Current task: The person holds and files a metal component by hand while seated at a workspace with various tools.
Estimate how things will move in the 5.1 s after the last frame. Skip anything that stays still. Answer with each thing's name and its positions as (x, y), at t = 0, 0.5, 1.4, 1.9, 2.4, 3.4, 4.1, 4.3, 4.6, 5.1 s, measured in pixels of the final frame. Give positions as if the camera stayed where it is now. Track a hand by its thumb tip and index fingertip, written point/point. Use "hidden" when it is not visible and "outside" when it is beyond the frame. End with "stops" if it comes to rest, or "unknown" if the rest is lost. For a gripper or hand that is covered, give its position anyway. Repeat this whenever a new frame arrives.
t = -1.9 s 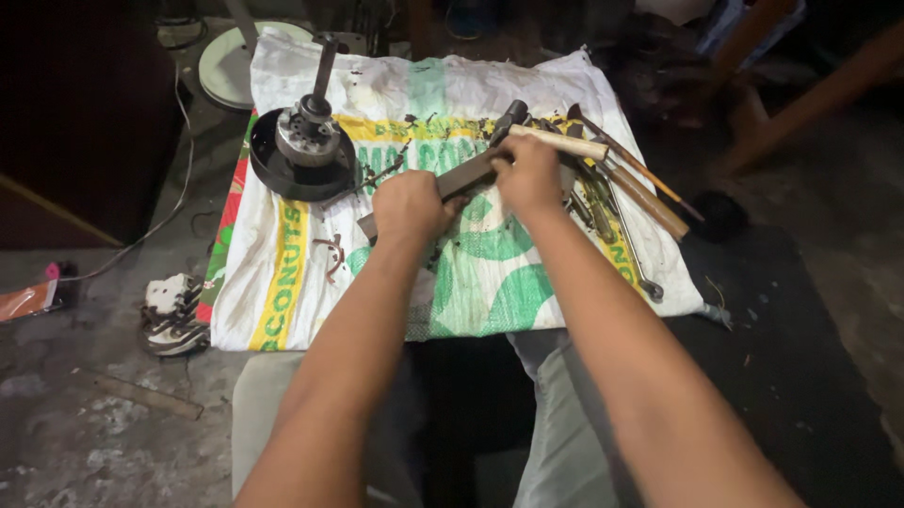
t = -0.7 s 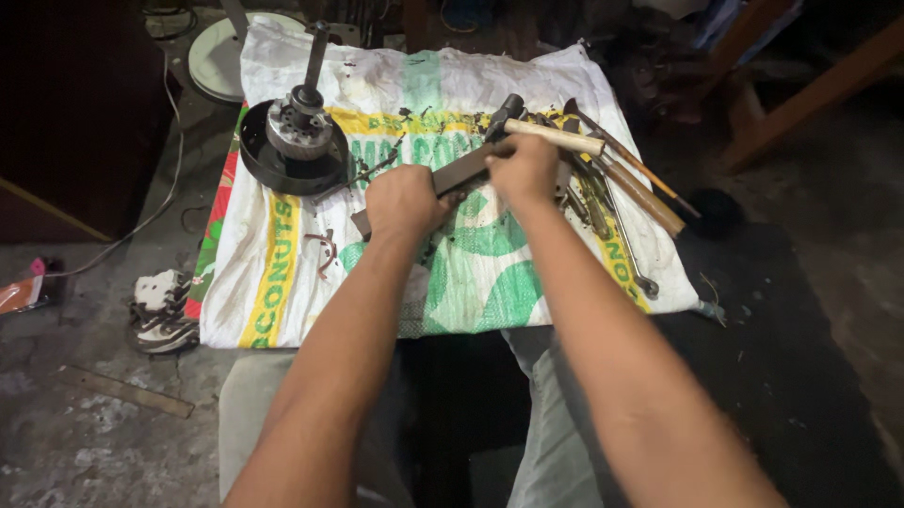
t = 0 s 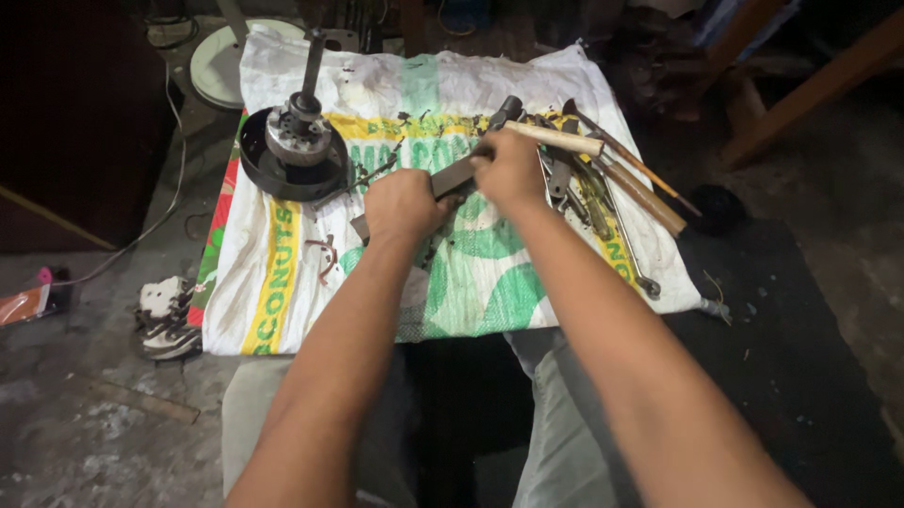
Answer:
small dark abrasive piece: (482, 151) (487, 154) (473, 160) (473, 161) (478, 159) (504, 151) (494, 160) stops
left hand: (456, 205)/(423, 202) (460, 204)/(425, 203) (460, 204)/(427, 203) (460, 207)/(426, 203) (461, 206)/(425, 204) (460, 207)/(427, 203) (425, 226)/(396, 215) (425, 226)/(396, 219) (435, 216)/(412, 205) (422, 219)/(397, 207)
right hand: (471, 161)/(473, 152) (480, 164)/(482, 151) (469, 166)/(474, 158) (466, 164)/(468, 158) (468, 168)/(472, 157) (491, 154)/(494, 144) (489, 167)/(494, 159) (494, 165)/(493, 156) (497, 168)/(493, 156) (492, 160)/(492, 153)

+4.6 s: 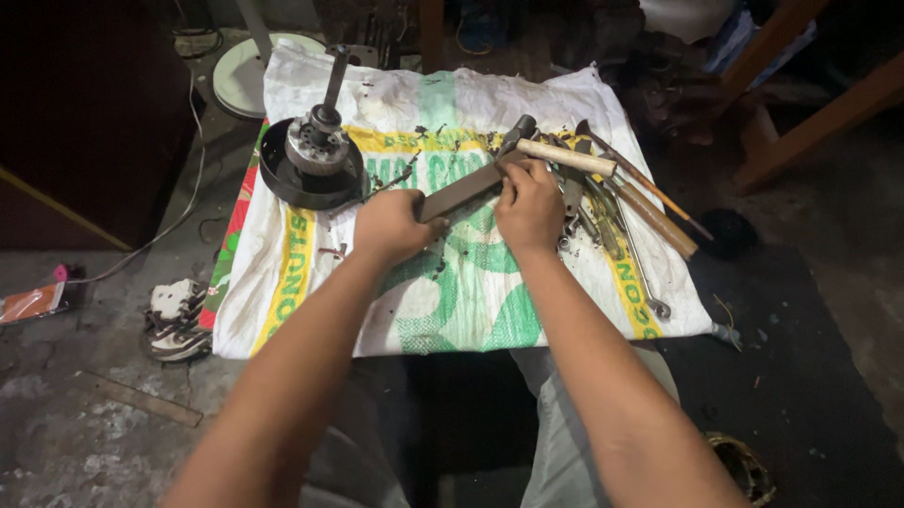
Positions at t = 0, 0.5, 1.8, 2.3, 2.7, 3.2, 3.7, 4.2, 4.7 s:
small dark abrasive piece: (504, 169) (506, 169) (467, 191) (431, 207) (497, 165) (474, 182) (421, 209) (429, 205) (437, 202)
left hand: (445, 226)/(423, 214) (432, 228)/(409, 216) (435, 228)/(408, 220) stops
right hand: (508, 180)/(504, 168) (503, 172)/(503, 165) (461, 195)/(461, 189) (434, 212)/(432, 204) (492, 173)/(493, 162) (471, 185)/(468, 177) (430, 212)/(426, 207) (473, 214)/(450, 191) (452, 213)/(437, 196)

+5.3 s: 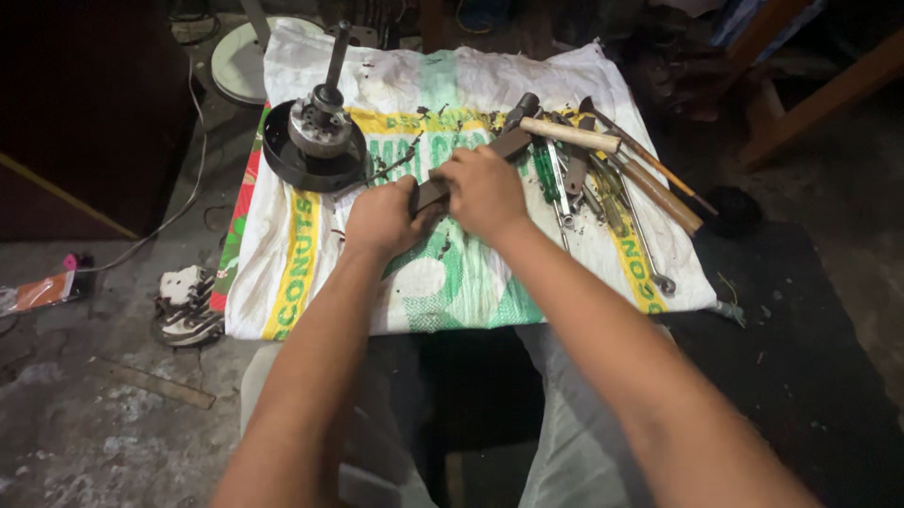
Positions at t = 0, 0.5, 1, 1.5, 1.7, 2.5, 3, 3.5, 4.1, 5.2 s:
small dark abrasive piece: (439, 178) (435, 180) (477, 162) (494, 152) (464, 162) (491, 152) (484, 161) (445, 177) (436, 180) (473, 173)
right hand: (452, 186)/(434, 181) (437, 181)/(434, 177) (466, 168)/(470, 160) (485, 160)/(491, 153) (448, 170)/(451, 166) (474, 169)/(481, 149) (467, 166)/(477, 160) (437, 181)/(443, 176) (429, 186)/(434, 181) (471, 182)/(466, 168)

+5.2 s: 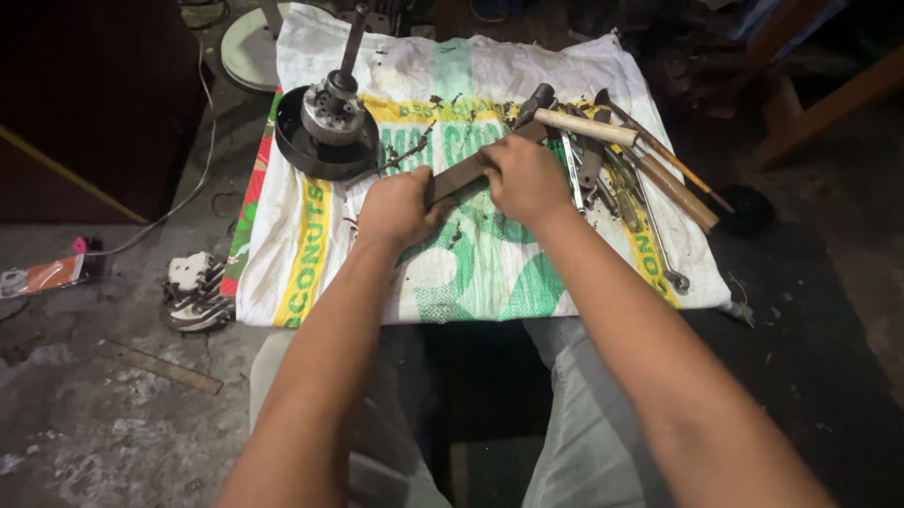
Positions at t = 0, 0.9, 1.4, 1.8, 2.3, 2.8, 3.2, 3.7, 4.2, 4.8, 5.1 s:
small dark abrasive piece: (487, 159) (494, 144) (502, 140) (467, 156) (457, 159) (443, 172) (476, 155) (490, 148) (494, 154) (449, 173) (480, 155)
right hand: (485, 169)/(481, 154) (486, 151)/(486, 138) (492, 148)/(494, 138) (466, 166)/(462, 161) (454, 169)/(450, 163) (446, 180)/(438, 171) (468, 160)/(463, 152) (477, 152)/(486, 147) (482, 156)/(490, 152) (442, 179)/(446, 176) (467, 156)/(473, 154)

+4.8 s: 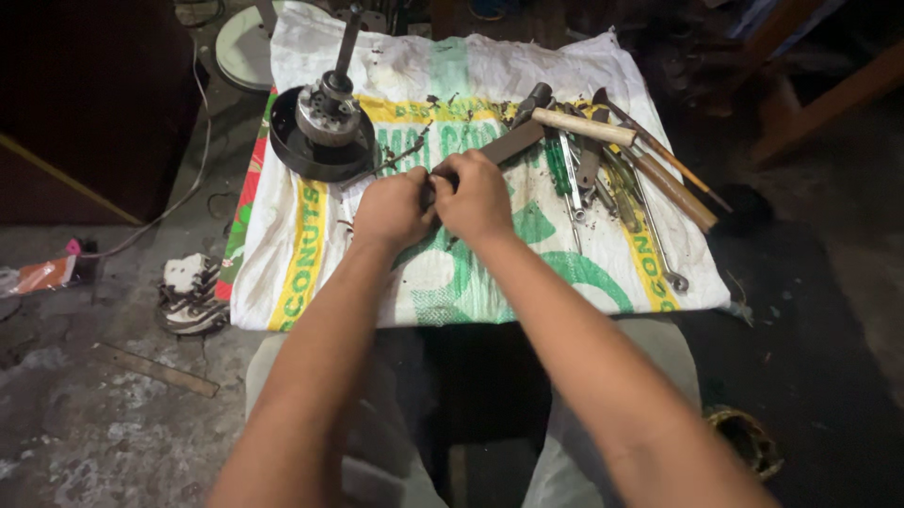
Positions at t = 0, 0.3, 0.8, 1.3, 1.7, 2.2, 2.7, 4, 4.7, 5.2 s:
small dark abrasive piece: (445, 175) (476, 157) (452, 166) (447, 168) (497, 144) (521, 138) (482, 151) (510, 144) (498, 149) (496, 163)
left hand: (439, 202)/(422, 185) (446, 208)/(419, 192) (443, 207)/(418, 189) (441, 207)/(420, 188) (446, 208)/(417, 193) (446, 207)/(416, 194) (444, 207)/(416, 194) (421, 195)/(407, 152) (412, 205)/(420, 180) (419, 205)/(416, 163)
right hand: (438, 181)/(441, 178) (462, 158)/(469, 156) (444, 169)/(449, 164) (437, 173)/(443, 167) (483, 148)/(491, 143) (501, 141)/(508, 133) (470, 154)/(475, 149) (510, 152)/(512, 139) (511, 153)/(506, 143) (506, 163)/(501, 158)

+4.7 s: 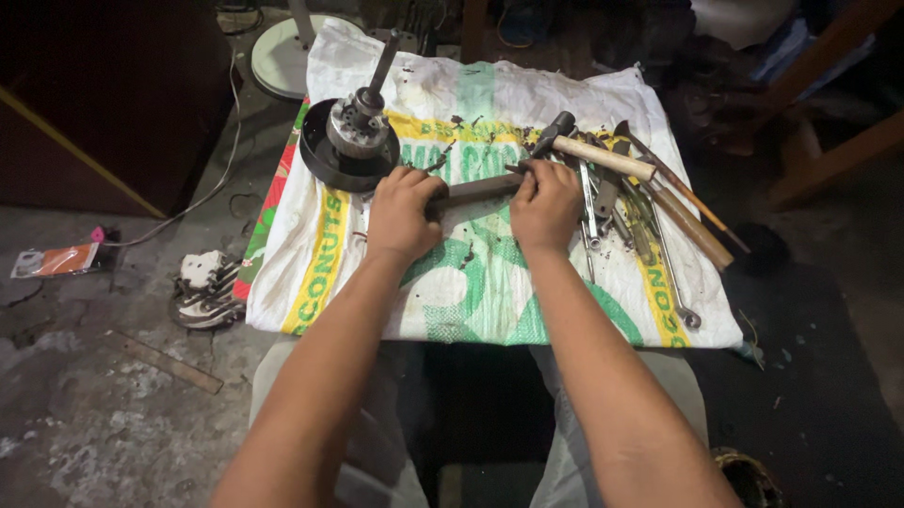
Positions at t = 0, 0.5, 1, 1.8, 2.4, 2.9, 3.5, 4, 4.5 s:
left hand: (430, 219)/(439, 194) (437, 219)/(437, 178) (433, 199)/(429, 186) (431, 187)/(426, 187) stops
right hand: (531, 174)/(526, 164) (526, 184)/(520, 178) (519, 186)/(514, 178) (457, 210)/(451, 199) (459, 225)/(440, 213) (492, 217)/(465, 196) (466, 235)/(441, 213) (464, 224)/(444, 203) (454, 218)/(441, 206)

